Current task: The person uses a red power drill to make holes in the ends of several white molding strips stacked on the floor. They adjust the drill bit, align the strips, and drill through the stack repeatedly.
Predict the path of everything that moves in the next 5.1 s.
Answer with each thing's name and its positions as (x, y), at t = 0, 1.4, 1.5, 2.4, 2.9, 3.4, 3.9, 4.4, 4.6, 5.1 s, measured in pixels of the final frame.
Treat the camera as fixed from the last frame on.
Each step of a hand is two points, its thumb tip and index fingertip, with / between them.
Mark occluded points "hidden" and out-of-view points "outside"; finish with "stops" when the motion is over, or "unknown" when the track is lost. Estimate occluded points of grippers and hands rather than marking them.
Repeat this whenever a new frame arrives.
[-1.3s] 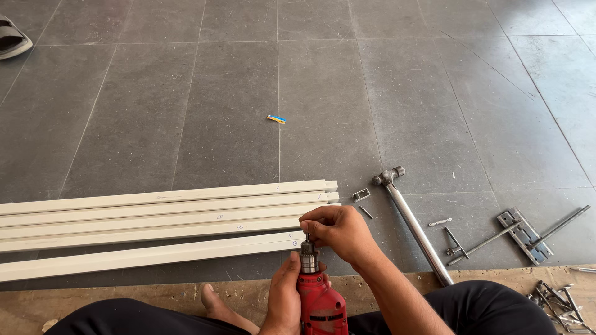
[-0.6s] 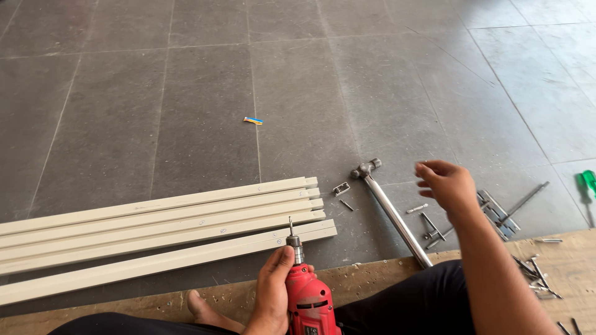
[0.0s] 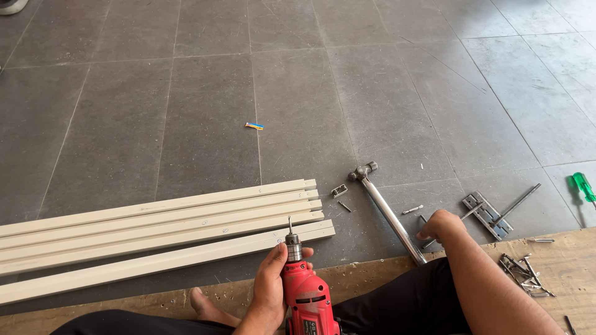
red power drill: (308, 298) (314, 311) (313, 311) (312, 316) (313, 315) (318, 313) (314, 318) (315, 316) stops
metal T-shaped chuck key: (424, 223) hidden hidden (312, 242) (306, 242) (300, 241) (294, 241) (307, 245) (298, 253) hidden
right hand: (420, 236)/(433, 235) (296, 254)/(294, 245) (297, 249)/(299, 239) (315, 244)/(320, 239) (304, 257)/(291, 251) (302, 256)/(294, 248) (291, 248)/(297, 250) (310, 249)/(315, 241) (304, 254)/(307, 247) (298, 253)/(288, 247)

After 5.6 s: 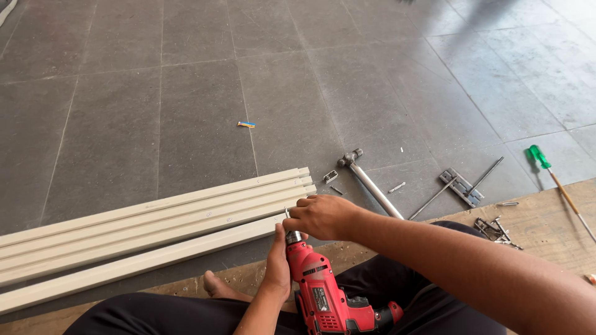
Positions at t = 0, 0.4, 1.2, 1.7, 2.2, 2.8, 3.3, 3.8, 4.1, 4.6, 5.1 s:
red power drill: (317, 283) (318, 288) (323, 314) (317, 296) (320, 294) (323, 288) (317, 298) (315, 287) (315, 286) (318, 285) (319, 283)
metal T-shaped chuck key: hidden hidden (271, 226) (296, 225) (275, 240) (270, 233) (265, 227) (336, 218) (299, 225) (281, 229) (302, 225)
left hand: (275, 224)/(303, 232) (281, 231)/(299, 234) (261, 224)/(287, 242) (269, 232)/(292, 237) (255, 225)/(302, 228) (268, 234)/(295, 224) (259, 229)/(285, 225) (279, 230)/(293, 234) (277, 228)/(295, 234) (263, 224)/(298, 232) (293, 237)/(302, 221)
right hand: (297, 231)/(288, 224) (299, 231)/(300, 218) (278, 240)/(287, 243) (296, 233)/(304, 231) (293, 235)/(297, 229) (293, 237)/(294, 228) (279, 238)/(289, 237) (327, 219)/(325, 229) (301, 232)/(303, 222) (293, 238)/(299, 229) (311, 227)/(315, 219)

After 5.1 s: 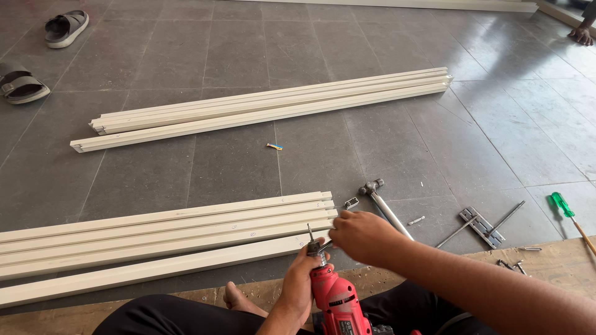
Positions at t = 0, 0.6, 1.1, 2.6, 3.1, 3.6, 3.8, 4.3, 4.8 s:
red power drill: (339, 305) (340, 312) (344, 319) (338, 314) (336, 315) (337, 313) (339, 313) (339, 314) (342, 318)
metal T-shaped chuck key: (326, 245) (326, 247) (331, 251) (316, 260) (354, 300) (353, 265) (353, 251) (361, 228) (332, 249)
left hand: (317, 255)/(325, 242) (329, 260)/(322, 255) (334, 261)/(329, 250) (321, 272)/(323, 256) (315, 259)/(322, 252) (314, 255)/(323, 251) (315, 258)/(324, 253) (322, 259)/(314, 251) (330, 265)/(324, 252)
right hand: (335, 248)/(339, 240) (326, 255)/(331, 245) (334, 257)/(335, 248) (320, 248)/(320, 242) (357, 294)/(346, 283) (349, 289)/(350, 290) (370, 251)/(369, 250) (367, 244)/(345, 223) (332, 254)/(334, 246)

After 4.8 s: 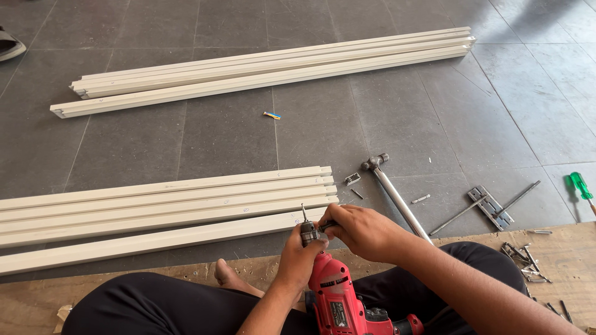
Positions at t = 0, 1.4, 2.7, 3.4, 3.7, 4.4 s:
red power drill: (334, 294) (341, 298) (331, 300) (334, 307) (333, 294) (333, 297)
metal T-shaped chuck key: (326, 226) hidden (312, 235) (316, 237) (341, 226) (315, 229)
left hand: (324, 242)/(319, 228) (325, 257)/(328, 234) (307, 248)/(316, 237) (307, 250)/(314, 241) (313, 241)/(317, 226) (324, 239)/(323, 228)
right hand: (327, 231)/(328, 224) (331, 242)/(321, 234) (311, 241)/(325, 235) (312, 241)/(324, 246) (340, 226)/(338, 242) (324, 236)/(327, 228)

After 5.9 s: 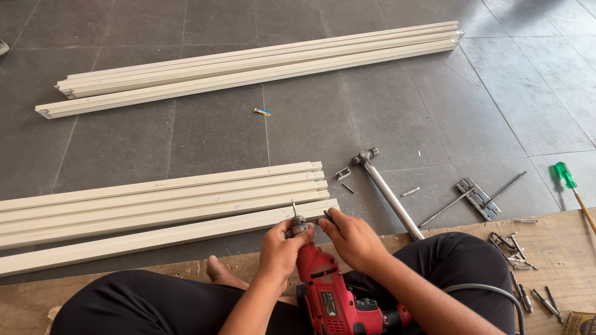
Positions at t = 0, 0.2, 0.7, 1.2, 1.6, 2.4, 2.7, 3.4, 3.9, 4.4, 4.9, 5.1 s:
red power drill: (324, 287) (323, 289) (328, 288) (327, 290) (326, 290) (323, 284) (313, 280) (327, 238) (326, 237) (328, 237) (336, 230) (353, 221)
metal T-shaped chuck key: (327, 217) (314, 218) hidden hidden hidden (375, 189) (410, 184) (417, 197) stops
left hand: (313, 228)/(310, 225) (315, 226)/(291, 222) (312, 231)/(311, 219) (313, 235)/(308, 223) (311, 235)/(307, 229) (303, 228)/(307, 224) (306, 227)/(306, 229) (309, 182)/(305, 192) (307, 180)/(305, 191) (309, 181)/(308, 194) (311, 181)/(310, 189) (321, 168)/(325, 181)
right hand: (322, 223)/(332, 226) (314, 225)/(323, 219) (318, 225)/(314, 220) (315, 223)/(316, 217) (310, 229)/(312, 220) (371, 199)/(376, 201) (407, 183)/(414, 185) (361, 265)/(359, 238) (346, 275)/(350, 229) (359, 257)/(361, 243) (357, 270)/(363, 214) (373, 253)/(354, 199)

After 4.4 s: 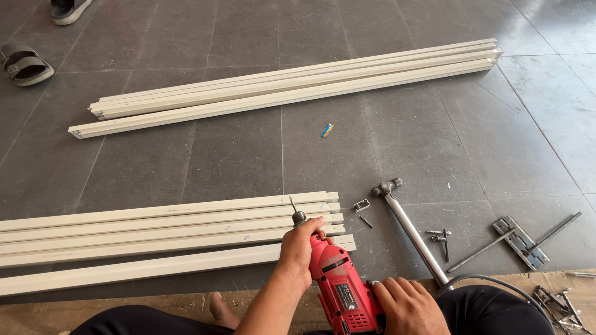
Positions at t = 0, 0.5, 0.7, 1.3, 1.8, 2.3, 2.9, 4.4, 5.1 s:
red power drill: (340, 281) (348, 276) (367, 270) (413, 228) (408, 232) (383, 233) (373, 231) (365, 231) (373, 231)
left hand: (320, 220)/(319, 234) (324, 218)/(322, 227) (334, 206)/(339, 218) (316, 261)/(313, 212) stops
right hand: (374, 304)/(377, 287) (370, 325)/(379, 262) (388, 310)/(368, 248) (432, 251)/(404, 206) (430, 253)/(402, 213) (399, 260)/(378, 221) (405, 244)/(359, 222) (392, 231)/(353, 225) (409, 232)/(358, 226)

